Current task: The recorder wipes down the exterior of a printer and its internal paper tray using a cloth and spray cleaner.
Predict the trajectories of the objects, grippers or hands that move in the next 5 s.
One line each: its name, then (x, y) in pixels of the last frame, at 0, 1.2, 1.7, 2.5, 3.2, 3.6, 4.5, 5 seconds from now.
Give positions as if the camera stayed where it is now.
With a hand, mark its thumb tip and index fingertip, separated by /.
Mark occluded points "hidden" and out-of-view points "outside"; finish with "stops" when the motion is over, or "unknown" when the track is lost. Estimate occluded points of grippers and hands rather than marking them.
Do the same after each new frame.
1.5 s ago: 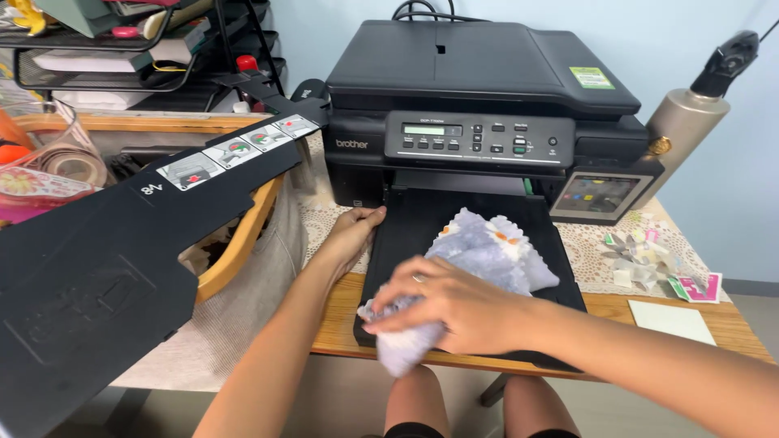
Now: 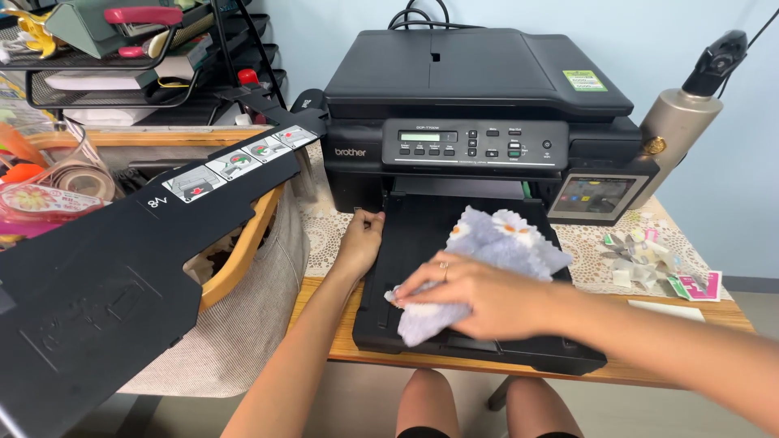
lavender daisy-print cloth: (487, 258) (495, 236) (523, 285) (503, 260) (551, 209) (509, 172) (476, 281) (462, 270)
left hand: (382, 213)/(380, 224) (379, 213)/(380, 224) (377, 212)/(378, 223) (378, 215)/(376, 224) (394, 203)/(385, 206) (522, 215)/(505, 188) (540, 312)/(539, 312) (537, 300)/(538, 293)
right hand: (450, 311)/(404, 306) (438, 273)/(426, 241) (461, 331)/(445, 277) (523, 273)/(505, 252) (542, 175)/(530, 176) (536, 109)/(512, 113) (554, 253)/(542, 226) (526, 263)/(538, 219)

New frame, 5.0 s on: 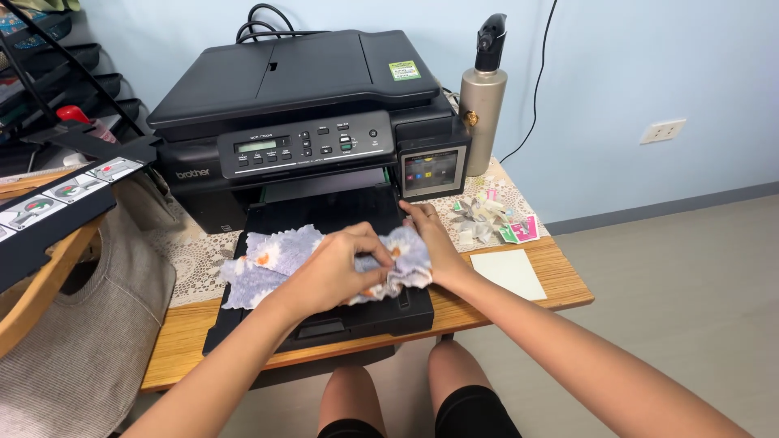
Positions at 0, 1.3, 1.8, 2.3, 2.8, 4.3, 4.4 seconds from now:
lavender daisy-print cloth: (314, 262) (324, 256) (308, 231) (368, 299) (392, 291) (433, 281) (436, 274)
left hand: (386, 275)/(388, 268) (404, 282)/(388, 269) (382, 201)/(377, 194) (409, 234)/(396, 233) (395, 251)/(391, 232) (379, 268)/(364, 210) (378, 268)/(364, 209)
right hand: (396, 243)/(400, 201) (403, 227)/(400, 200) (408, 219)/(392, 213) (411, 212)/(411, 223) (410, 224)/(412, 213) (412, 217)/(409, 208) (408, 208)/(400, 193)

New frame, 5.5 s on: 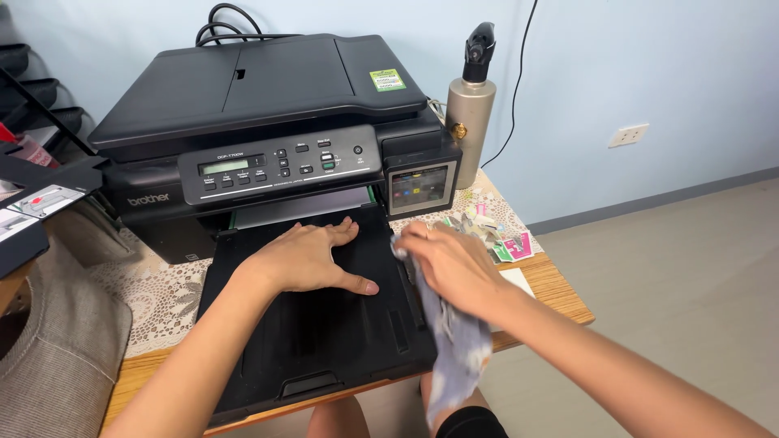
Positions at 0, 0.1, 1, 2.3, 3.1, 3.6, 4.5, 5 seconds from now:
lavender daisy-print cloth: (453, 328) (448, 314) (470, 362) (456, 313) (460, 310) (436, 317) (365, 229) (360, 236)
left hand: (370, 296)/(348, 226) (369, 296)/(347, 226) (371, 295)/(347, 226) (426, 306)/(422, 256) (391, 338)/(368, 224) (386, 342)/(365, 230) (323, 336)/(285, 226) (273, 307)/(227, 226)
right hand: (420, 251)/(402, 247) (417, 242)/(398, 236) (440, 303)/(422, 300) (474, 235)/(456, 212) (453, 279)/(447, 263) (413, 309)/(405, 297) (363, 233)/(345, 222) (352, 237)/(343, 222)

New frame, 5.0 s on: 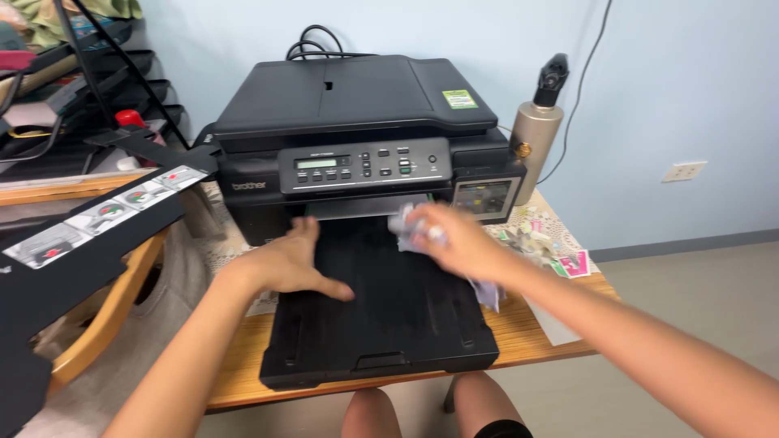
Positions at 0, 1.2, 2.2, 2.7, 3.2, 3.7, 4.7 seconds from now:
lavender daisy-print cloth: (426, 237) (340, 230) (367, 258) (369, 257) (368, 257) (324, 297) (422, 232)
left hand: (341, 293)/(304, 219) (289, 256)/(307, 249) (310, 294)/(304, 264) (310, 294)/(297, 266) (311, 292)/(298, 266) (303, 271)/(311, 247) (310, 259)/(292, 262)
right hand: (419, 237)/(412, 223) (340, 241)/(324, 230) (332, 272)/(329, 248) (336, 270)/(332, 241) (335, 273)/(332, 245) (350, 316)/(318, 317) (431, 252)/(412, 230)

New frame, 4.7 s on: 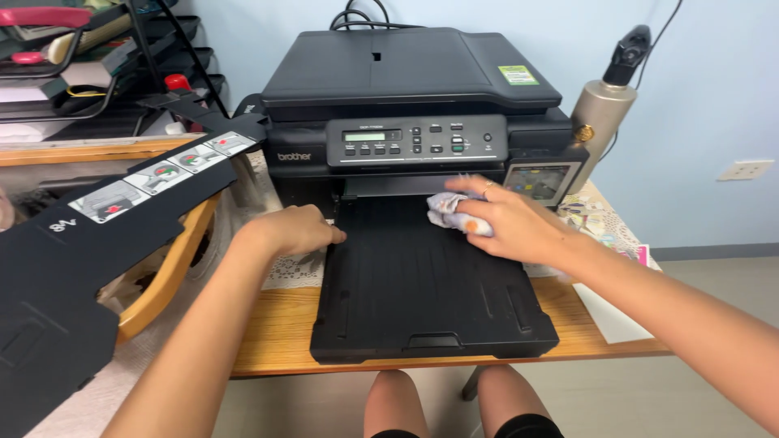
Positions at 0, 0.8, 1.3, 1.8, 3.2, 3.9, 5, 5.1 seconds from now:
lavender daisy-print cloth: (460, 214) (496, 184) (496, 179) (434, 183) (396, 187) (312, 187) (435, 308) (440, 283)
left hand: (342, 236)/(322, 238) (338, 234)/(327, 237) (333, 233)/(322, 238) (335, 232)/(321, 238) (336, 232)/(322, 241) (316, 240)/(335, 238) (326, 231)/(324, 237) (326, 235)/(325, 238)
right hand: (468, 235)/(450, 211) (511, 211)/(499, 186) (504, 201)/(499, 171) (454, 204)/(438, 185) (416, 207)/(392, 184) (316, 203)/(300, 181) (454, 332)/(423, 316) (438, 297)/(413, 275)

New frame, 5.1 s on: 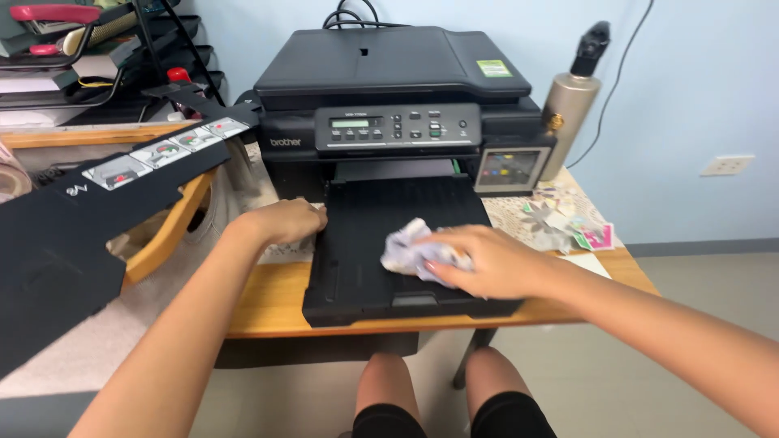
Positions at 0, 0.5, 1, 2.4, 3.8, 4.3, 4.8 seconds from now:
lavender daisy-print cloth: (420, 251) (369, 308) (507, 258) (460, 183) (439, 202) (497, 129) (481, 175)
black printer paper tray: (407, 246) (407, 246) (410, 245) (393, 184) stops
left hand: (322, 218)/(322, 223) (361, 260)/(315, 210) (361, 297)/(315, 218) (347, 204)/(324, 214) (323, 215)/(322, 217) (417, 192)/(407, 205) (475, 196)/(446, 154)
right hand: (417, 262)/(397, 245) (394, 345)/(350, 333) (500, 316)/(487, 251) (461, 194)/(447, 176) (447, 222)/(429, 212) (501, 159)/(487, 125) (480, 156)/(478, 139)

